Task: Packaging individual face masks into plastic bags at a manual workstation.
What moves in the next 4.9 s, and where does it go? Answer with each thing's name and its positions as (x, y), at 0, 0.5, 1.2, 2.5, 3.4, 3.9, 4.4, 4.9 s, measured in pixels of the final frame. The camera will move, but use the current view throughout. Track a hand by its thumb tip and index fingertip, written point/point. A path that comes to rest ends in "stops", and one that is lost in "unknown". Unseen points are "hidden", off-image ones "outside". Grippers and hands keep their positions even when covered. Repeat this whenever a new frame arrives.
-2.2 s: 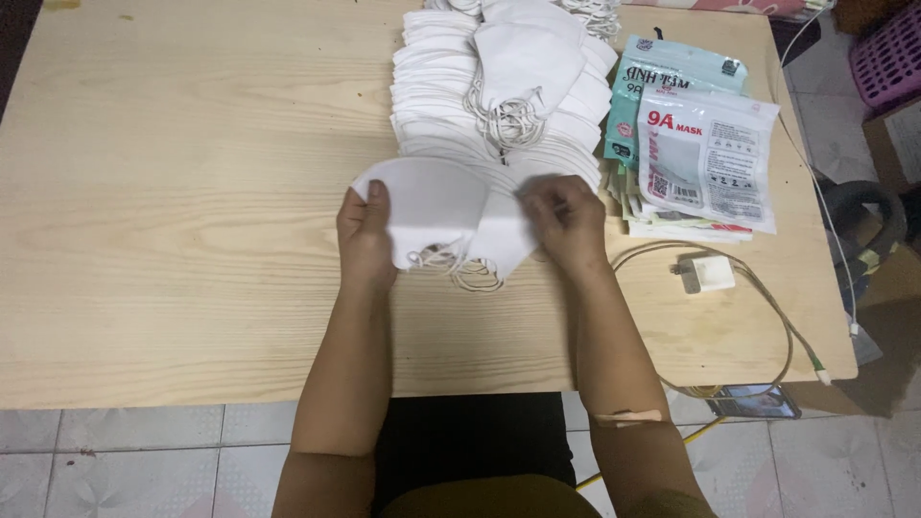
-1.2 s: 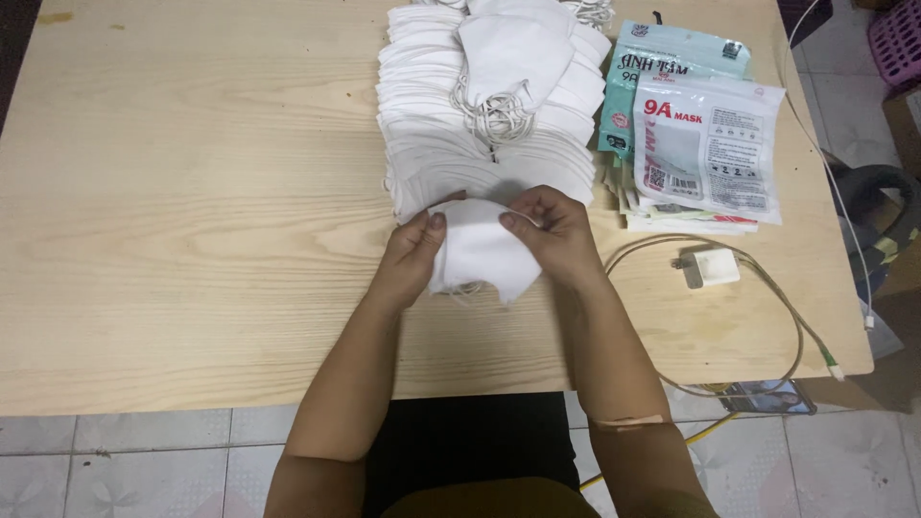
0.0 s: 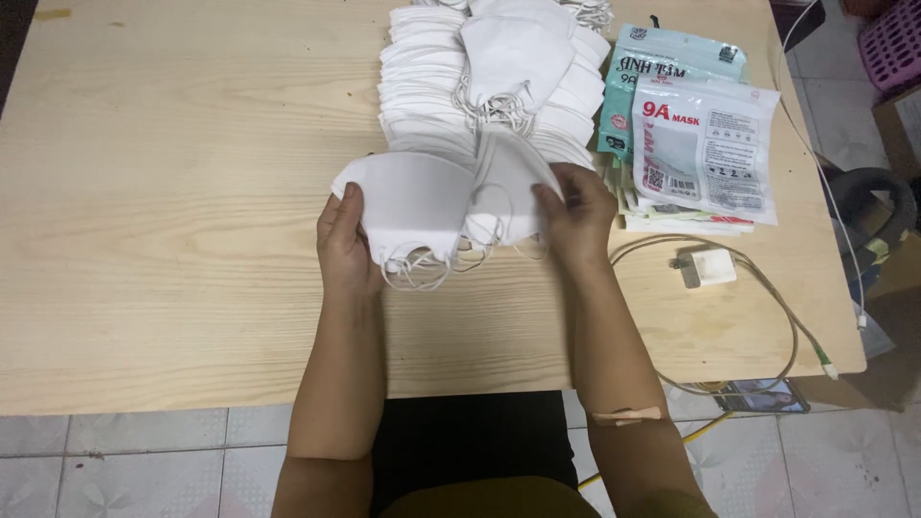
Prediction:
stack of white face masks: (410, 209) (442, 227) (466, 240) (468, 247) (467, 246) (464, 246) (467, 251) (377, 201)
white face mask: (514, 187) (527, 194) (490, 237) hidden hidden hidden hidden hidden
white face mask: hidden hidden (515, 167) (515, 167) (509, 174) (541, 178) (483, 251) hidden
white face mask: hidden hidden hidden hidden hidden hidden (449, 183) (463, 202)
left hand: (352, 183)/(366, 168) (401, 193)/(414, 186) (419, 199)/(440, 196) (446, 211)/(458, 205) (443, 209)/(455, 207) (441, 209)/(454, 206) (447, 211)/(460, 207) (329, 184)/(344, 163)
right hand: (536, 185)/(549, 169) (548, 191)/(565, 163) (498, 209)/(507, 189) (493, 219)/(493, 209) (512, 173)/(534, 136) (580, 162)/(588, 158) (483, 221)/(485, 207) (479, 209)/(496, 176)

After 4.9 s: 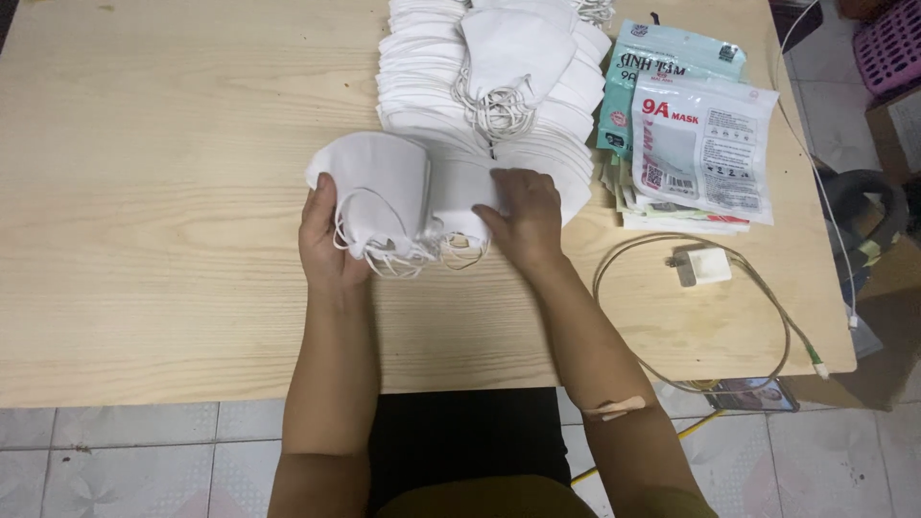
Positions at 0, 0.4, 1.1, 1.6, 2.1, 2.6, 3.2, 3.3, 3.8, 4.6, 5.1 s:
stack of white face masks: (377, 194) (414, 205) (462, 219) (450, 210) (450, 214) (454, 217) (461, 226) (454, 217) (388, 192) (464, 216) (460, 269)
white face mask: (463, 197) (496, 180) (470, 213) hidden hidden hidden hidden hidden hidden hidden hidden
white face mask: hidden hidden (487, 155) (487, 155) (493, 160) (574, 172) (473, 216) hidden hidden hidden hidden
left hand: (329, 177)/(343, 155) (361, 181)/(372, 167) (414, 185)/(426, 183) (401, 182)/(414, 179) (402, 183)/(413, 178) (412, 186)/(422, 184) (430, 192)/(438, 190) (407, 186)/(416, 182) (334, 172)/(356, 156) (422, 186)/(429, 180) (434, 234)/(428, 208)
right hand: (479, 204)/(496, 172) (536, 172)/(540, 170) (512, 189)/(513, 188) (518, 181)/(542, 143) (510, 190)/(524, 142) (627, 170)/(640, 168) (498, 198)/(504, 191) (511, 189)/(510, 185) (497, 197)/(514, 165) (503, 197)/(512, 192) (508, 302)/(480, 244)

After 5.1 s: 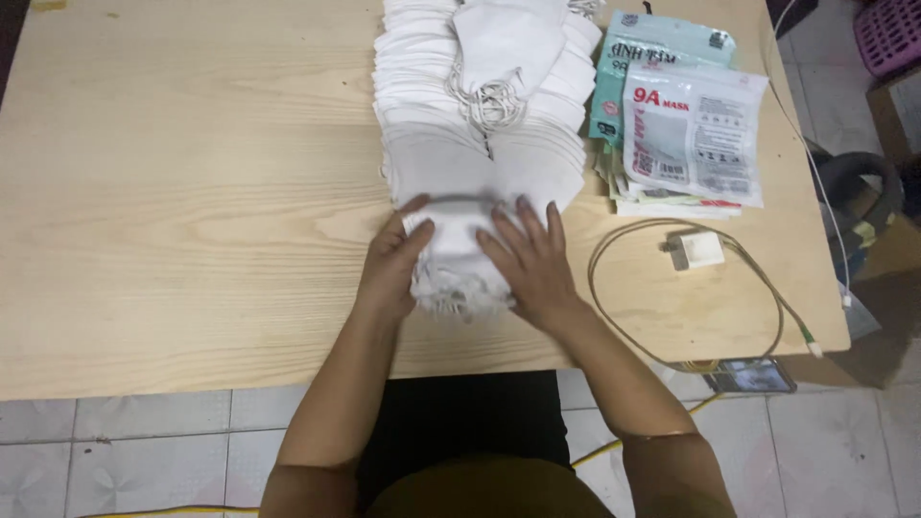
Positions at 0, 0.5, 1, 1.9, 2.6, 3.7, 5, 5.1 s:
stack of white face masks: (458, 256) (472, 300) (487, 304) (461, 327) (455, 249) (438, 231) stops
left hand: (432, 224)/(426, 199) (408, 285)/(437, 251) (432, 297)/(437, 238) (450, 297)/(447, 282) (418, 246)/(404, 190) (402, 174)/(437, 182) (400, 174)/(425, 177) (400, 170)/(430, 174)
right hand: (505, 287)/(475, 231) (498, 315)/(493, 274) (486, 305)/(512, 258) (474, 315)/(475, 313) (475, 253)/(483, 237) (466, 233)/(461, 192) (465, 233)/(464, 195) (466, 231)/(452, 215)

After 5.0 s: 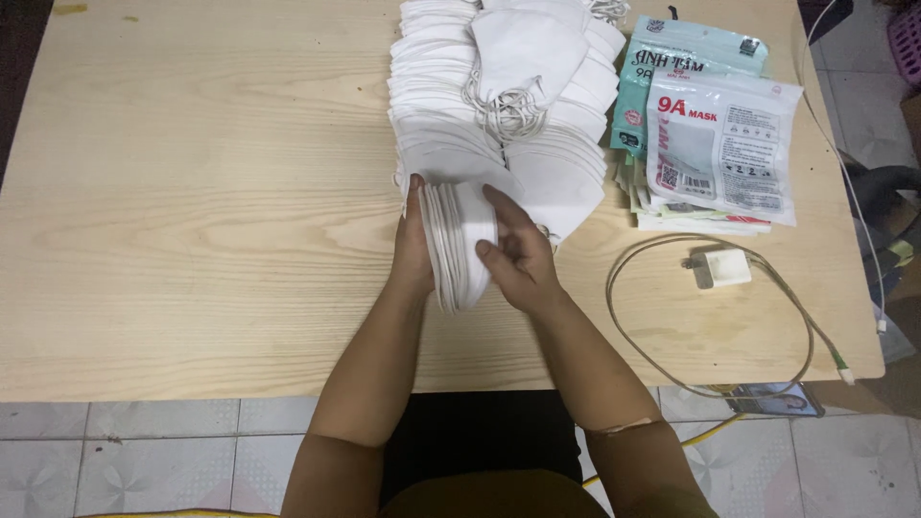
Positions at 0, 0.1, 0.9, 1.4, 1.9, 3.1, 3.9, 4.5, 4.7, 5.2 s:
stack of white face masks: (458, 242) (458, 242) (455, 240) (456, 238) (461, 239) (462, 240) (462, 239) (469, 277) (463, 302) (450, 299)
left hand: (415, 180)/(440, 183) (415, 175)/(446, 180) (418, 173)/(448, 179) (413, 172)/(439, 177) (417, 177)/(441, 177) (417, 174)/(440, 174) (421, 178)/(437, 191) (463, 314)/(445, 270) (454, 325)/(452, 285) (442, 318)/(437, 279)
right hand: (481, 243)/(481, 204) (482, 241)/(468, 224) (475, 254)/(473, 215) (463, 260)/(466, 218) (471, 247)/(471, 216) (468, 251)/(474, 211) (472, 256)/(511, 175) (515, 285)/(535, 230) (509, 318)/(511, 273) (558, 277)/(562, 239)

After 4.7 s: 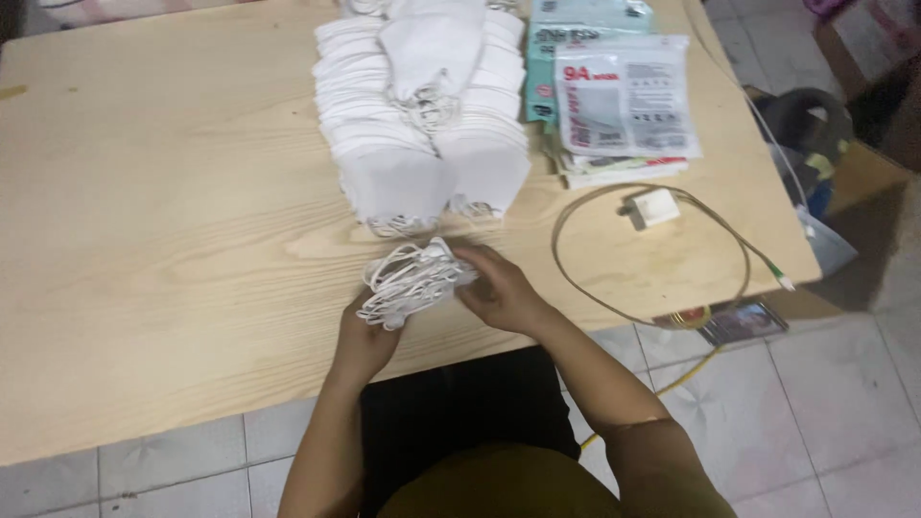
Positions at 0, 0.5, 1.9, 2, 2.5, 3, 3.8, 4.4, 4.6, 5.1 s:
stack of white face masks: (414, 283) (405, 285) (443, 329) (496, 296) (528, 267) (433, 291) (414, 312) hidden hidden hidden
white 9A mask plastic bag: (626, 98) (626, 98) (626, 98) (380, 287) (356, 292) (353, 312) (355, 324) (405, 328) (411, 316) (434, 320)
left hand: (409, 305)/(402, 271) (399, 302)/(389, 269) (427, 371)/(405, 328) (416, 336)/(390, 288) (404, 305)/(397, 272) (408, 296)/(402, 282) (420, 315)/(412, 271) (392, 336)/(382, 291) (389, 337)/(357, 305) (424, 346)/(408, 304)
right hand: (461, 291)/(452, 249) (495, 244)/(489, 209) (460, 344)/(442, 309) (506, 310)/(502, 278) (535, 275)/(532, 240) (446, 304)/(435, 268) (411, 311)/(403, 285) (395, 290)/(381, 269) (430, 225)/(419, 205) (420, 328)/(403, 299)

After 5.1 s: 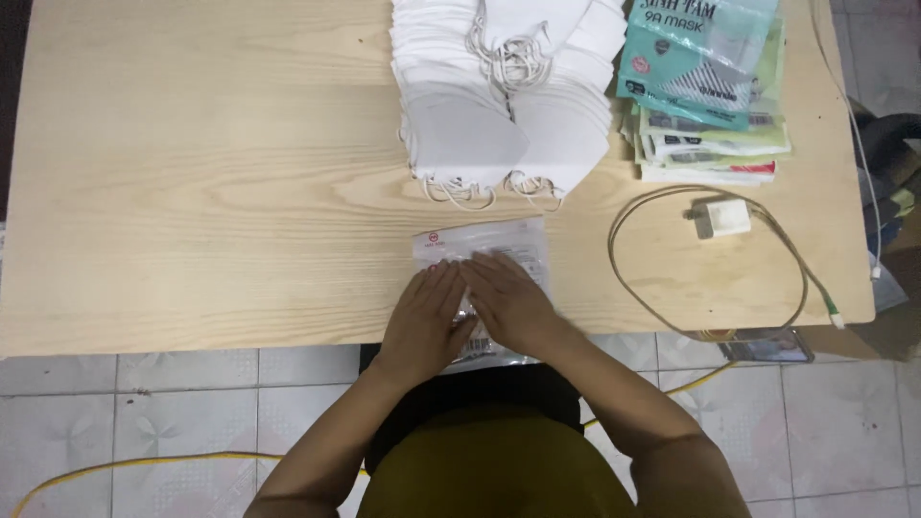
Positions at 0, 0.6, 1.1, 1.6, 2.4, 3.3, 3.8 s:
white 9A mask plastic bag: (482, 292) (468, 283) (461, 297) (469, 274) (455, 276) (178, 87) (230, 110)
white charger with cable: (724, 219) (724, 219) (724, 219) (724, 219) (724, 219) (724, 219) (758, 240)
left hand: (472, 318)/(466, 274) (491, 323)/(492, 283) (445, 377)/(402, 313) (502, 360)/(497, 319) (409, 303)/(378, 261) (134, 91)/(59, 32) (315, 196)/(297, 162)
right hand: (471, 300)/(459, 267) (490, 304)/(482, 271) (497, 312)/(506, 268) (560, 264)/(543, 247) (500, 261)/(518, 221) (370, 250)/(368, 192) (750, 249)/(794, 217)

